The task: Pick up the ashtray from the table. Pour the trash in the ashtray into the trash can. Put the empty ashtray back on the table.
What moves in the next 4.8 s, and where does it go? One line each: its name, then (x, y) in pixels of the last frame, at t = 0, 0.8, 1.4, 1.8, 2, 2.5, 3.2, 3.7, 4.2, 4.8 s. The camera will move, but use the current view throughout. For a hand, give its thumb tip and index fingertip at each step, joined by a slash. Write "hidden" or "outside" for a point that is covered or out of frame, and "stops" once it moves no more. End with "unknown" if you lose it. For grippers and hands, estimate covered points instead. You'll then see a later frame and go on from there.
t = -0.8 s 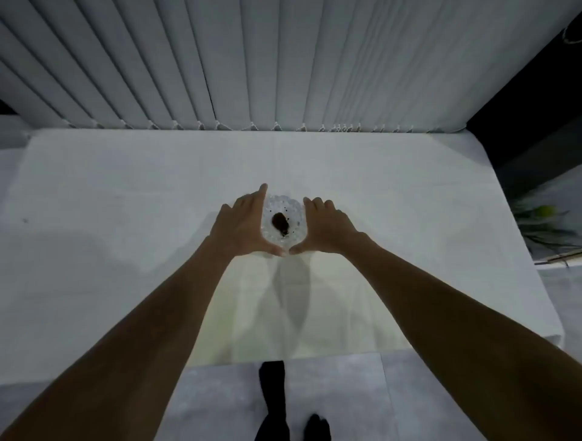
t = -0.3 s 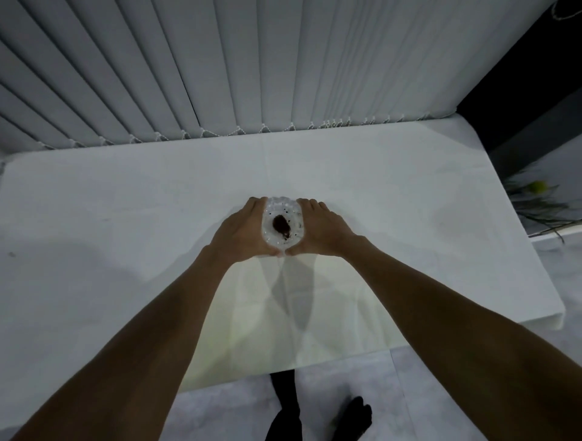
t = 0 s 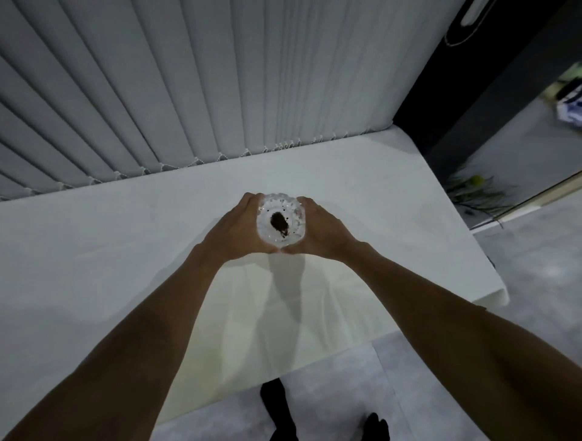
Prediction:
clear glass ashtray: (281, 220) (563, 233) outside (560, 256) (550, 264) (497, 268) (499, 268) (508, 271) (519, 269) (564, 263)
left hand: (283, 256)/(268, 204) (555, 267)/(539, 213) outside/(571, 232) (561, 275)/(535, 241) (553, 279)/(527, 250) (503, 249)/(482, 259) (507, 250)/(485, 261) (524, 254)/(497, 265) (535, 267)/(495, 267) (549, 280)/(548, 249)
right hand: (280, 251)/(294, 203) (552, 262)/(568, 226) outside (556, 271)/(568, 252) (550, 277)/(553, 261) (502, 258)/(488, 270) (511, 256)/(495, 276) (522, 261)/(504, 279) (518, 270)/(508, 274) (565, 275)/(563, 261)

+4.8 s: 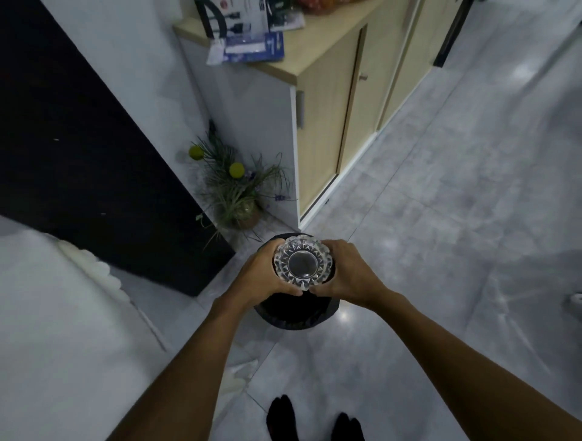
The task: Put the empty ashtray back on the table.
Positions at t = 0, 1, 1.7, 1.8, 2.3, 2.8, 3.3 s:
clear glass ashtray: (303, 262) hidden hidden hidden outside outside outside

